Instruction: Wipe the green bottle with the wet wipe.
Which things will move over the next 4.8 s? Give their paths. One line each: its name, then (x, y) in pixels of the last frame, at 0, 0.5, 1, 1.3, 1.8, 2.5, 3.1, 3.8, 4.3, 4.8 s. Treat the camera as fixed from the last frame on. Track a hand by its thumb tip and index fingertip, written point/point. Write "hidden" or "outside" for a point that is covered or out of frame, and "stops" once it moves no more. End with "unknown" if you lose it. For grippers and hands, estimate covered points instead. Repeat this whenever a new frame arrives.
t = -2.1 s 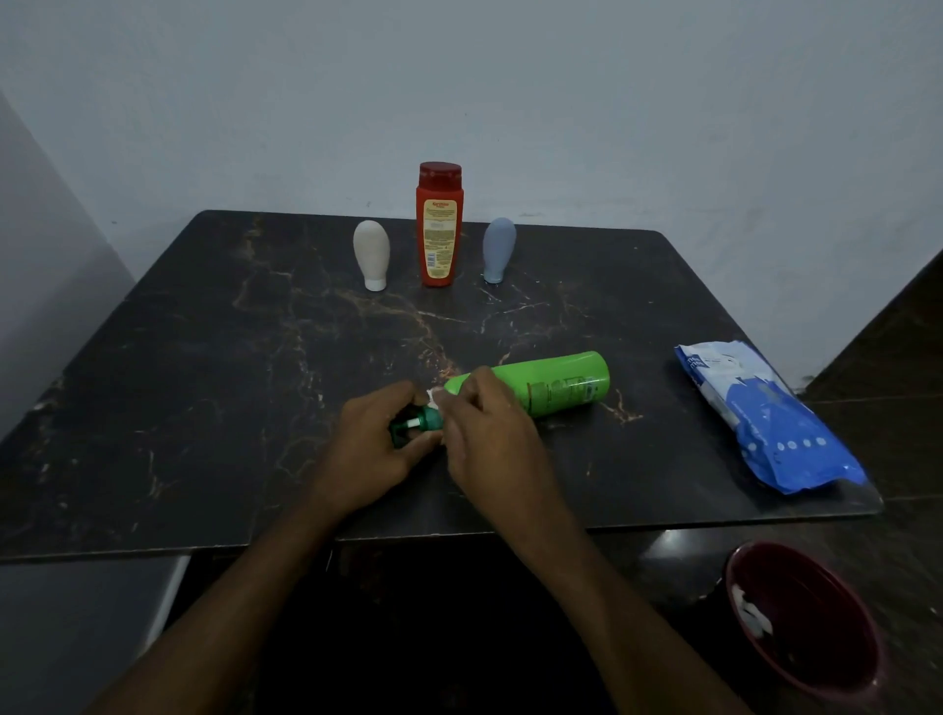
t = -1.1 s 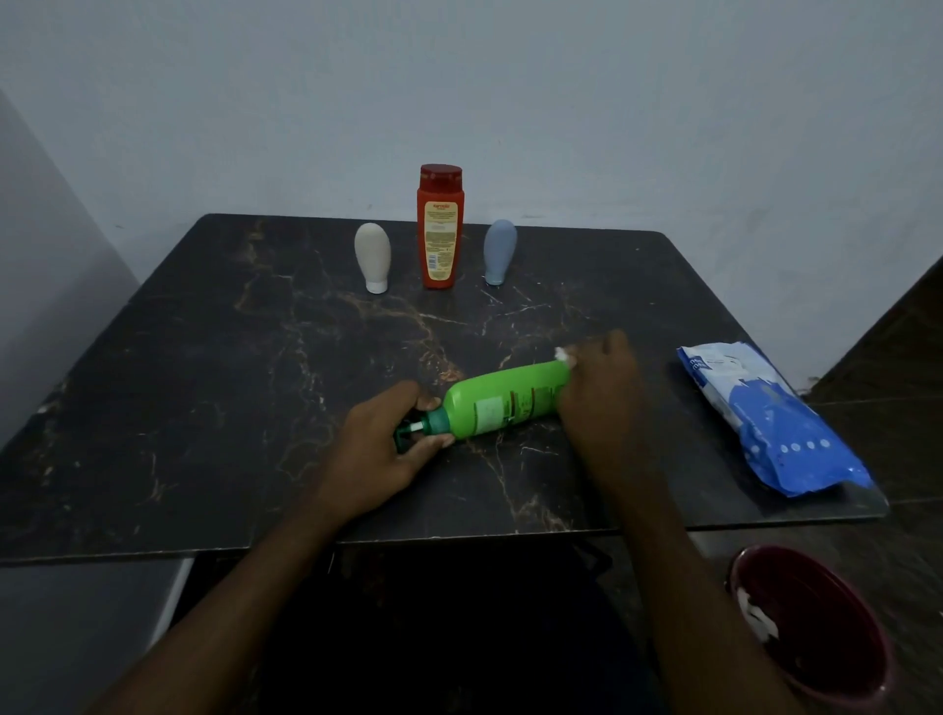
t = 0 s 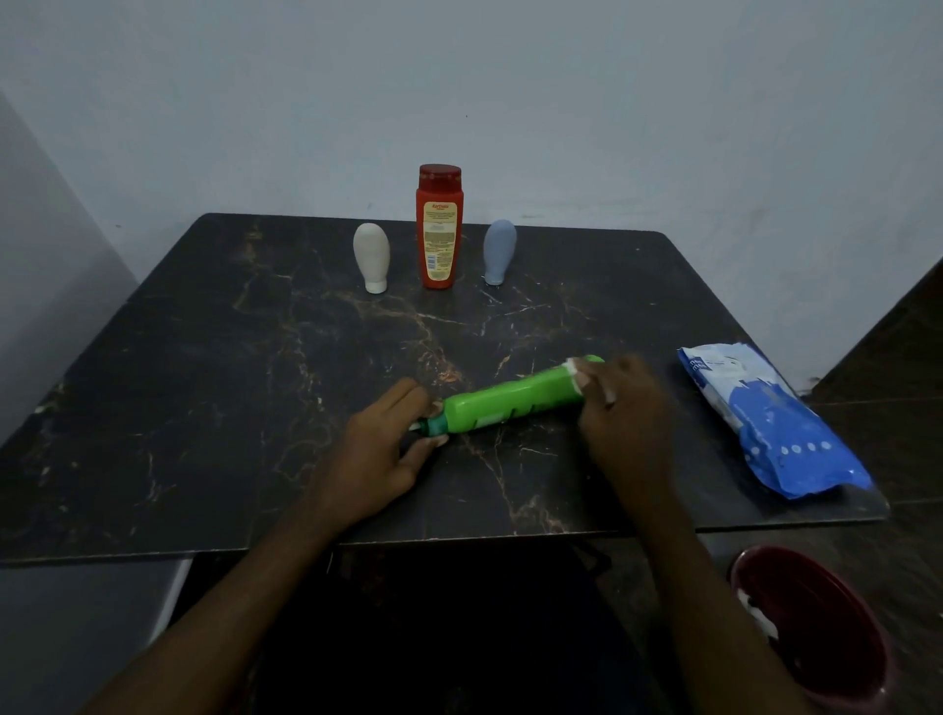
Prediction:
green pump bottle: (510, 400) (506, 394) (504, 393) (507, 393) (476, 348) (481, 369) (493, 388) (499, 400) (488, 405) (470, 377)
white wet wipe: (578, 374) (537, 383) (544, 386) (601, 350) (559, 374) (578, 381) (572, 371) (547, 366) (567, 370) (550, 383)
left hand: (440, 437)/(435, 417) (441, 436)/(425, 415) (441, 434)/(423, 414) (440, 433)/(424, 408) (429, 322)/(407, 299) (511, 402)/(488, 301) (519, 423)/(517, 321) (521, 442)/(523, 342) (512, 455)/(516, 349) (503, 426)/(487, 320)
right hand: (588, 379)/(579, 360) (548, 393)/(539, 364) (546, 391)/(544, 370) (610, 355)/(602, 350) (561, 372)/(551, 378) (587, 379)/(587, 362) (583, 384)/(581, 370) (545, 375)/(551, 347) (574, 369)/(556, 376) (547, 378)/(545, 371)

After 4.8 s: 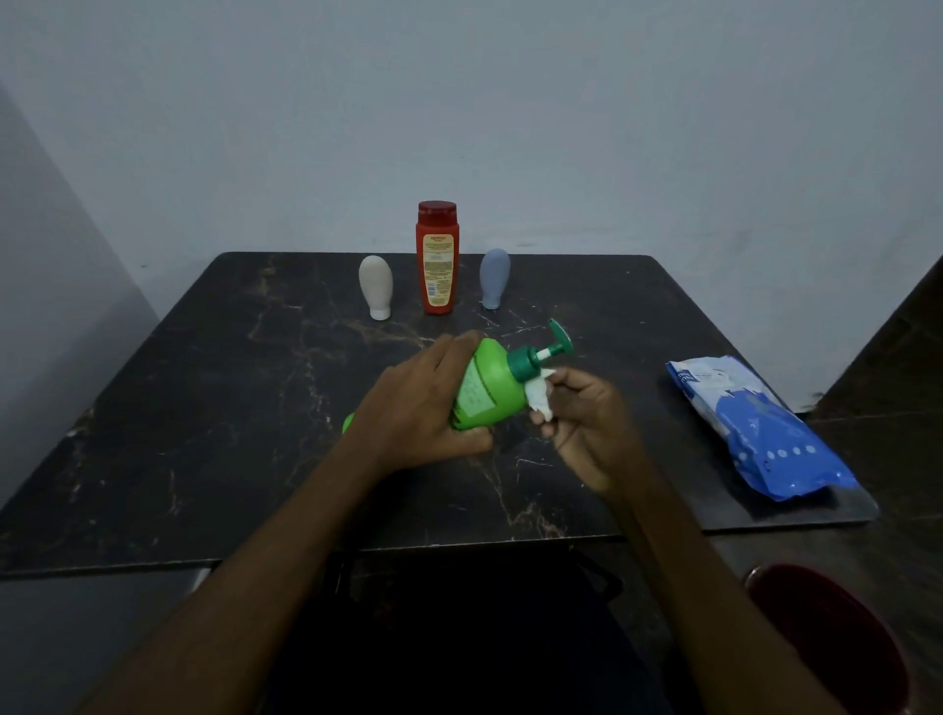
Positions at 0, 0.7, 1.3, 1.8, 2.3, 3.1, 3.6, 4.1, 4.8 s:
green pump bottle: (466, 389) (464, 380) (446, 383) (444, 379) (439, 377) (436, 376) (378, 353) (422, 364) (426, 361)
white wet wipe: (539, 394) (532, 391) (547, 336) (521, 356) (523, 358) (514, 353) (543, 369) (505, 365) (492, 362)
left hand: (497, 434)/(480, 337) (492, 415)/(467, 331) (476, 400)/(436, 364) (472, 398)/(433, 360) (470, 394)/(429, 356) (468, 390)/(421, 359) (378, 302)/(351, 307) (406, 329)/(418, 338) (410, 344)/(423, 347)
right hand: (537, 388)/(534, 383) (540, 387)/(529, 377) (565, 346)/(566, 319) (530, 371)/(535, 353) (540, 370)/(542, 349) (525, 366)/(530, 344) (545, 379)/(551, 351) (507, 372)/(503, 361) (506, 360)/(504, 345)

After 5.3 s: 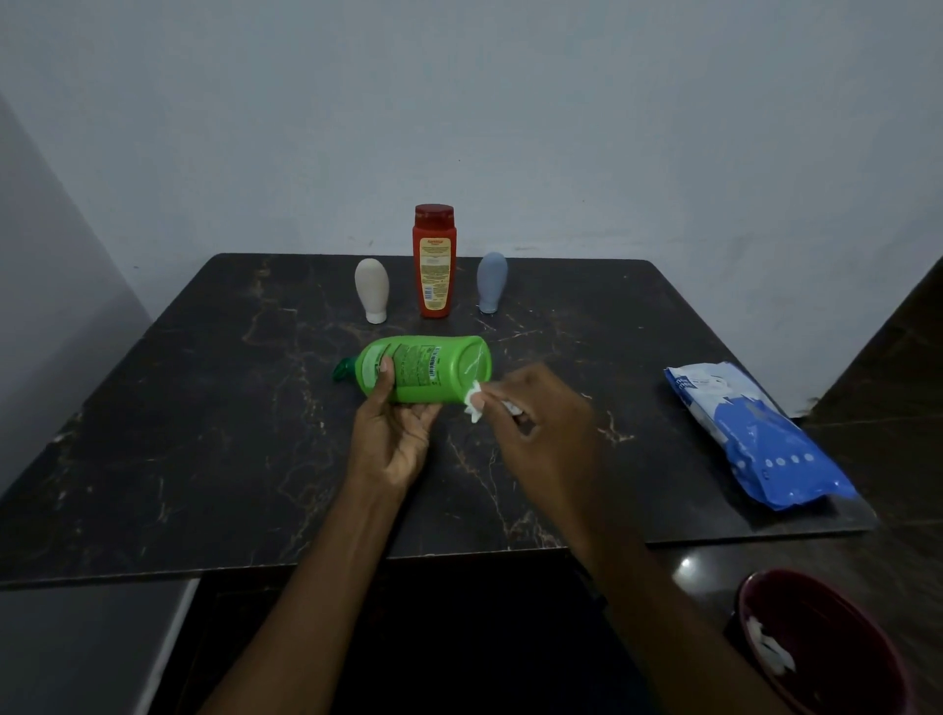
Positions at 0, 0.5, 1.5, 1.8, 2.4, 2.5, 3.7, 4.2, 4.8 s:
green pump bottle: (418, 369) (425, 373) (425, 378) (433, 380) (428, 378) (432, 379) (451, 383) (518, 331) (572, 271)
white wet wipe: (477, 401) (492, 394) (471, 384) (493, 367) (489, 414) (502, 372) (522, 401) (555, 338) (614, 267)
left hand: (398, 364)/(415, 357) (404, 364)/(422, 358) (409, 368)/(428, 364) (415, 369)/(431, 363) (409, 368)/(427, 362) (415, 370)/(431, 364) (464, 369)/(434, 354) (544, 346)/(500, 292) (579, 263)/(569, 222)
right hand: (483, 396)/(486, 387) (494, 388)/(495, 379) (483, 385)/(470, 366) (507, 359)/(490, 345) (493, 394)/(494, 398) (510, 364)/(509, 359) (521, 396)/(513, 384) (555, 332)/(552, 340) (604, 269)/(595, 254)

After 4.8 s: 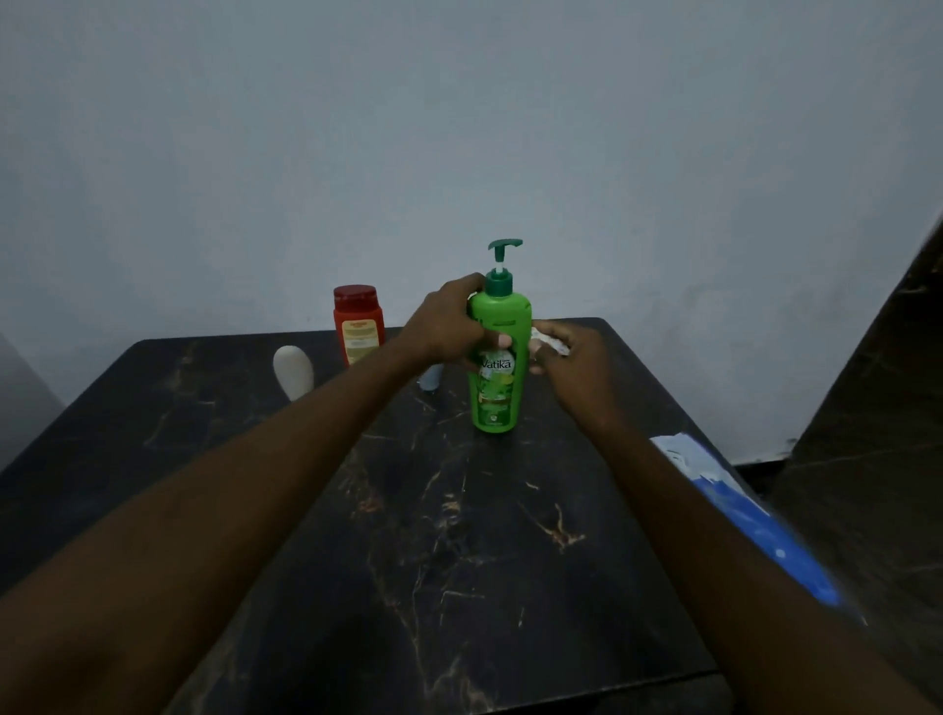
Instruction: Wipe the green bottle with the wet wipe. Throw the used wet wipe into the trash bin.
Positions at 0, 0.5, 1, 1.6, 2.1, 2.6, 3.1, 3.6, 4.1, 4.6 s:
green pump bottle: (498, 354) (492, 323) (489, 319) (489, 307) (505, 298) (505, 298) hidden hidden hidden hidden
white wet wipe: (548, 343) (536, 315) (550, 328) (547, 299) (645, 235) (842, 278) (940, 493) (909, 669) hidden hidden
left hand: (507, 343)/(496, 299) (499, 313)/(490, 273) (497, 310)/(486, 266) (498, 307)/(479, 267) (616, 182)/(596, 133) (827, 279)/(821, 275) (922, 487)/(920, 483) (891, 647)/(890, 648) (850, 662)/(842, 649) (913, 593)/(892, 593)
right hand: (537, 346)/(527, 330) (522, 319)/(522, 311) (540, 329)/(544, 323) (543, 295)/(544, 291) (650, 241)/(658, 228) (866, 280)/(864, 271) outside (918, 679)/(925, 674) outside outside

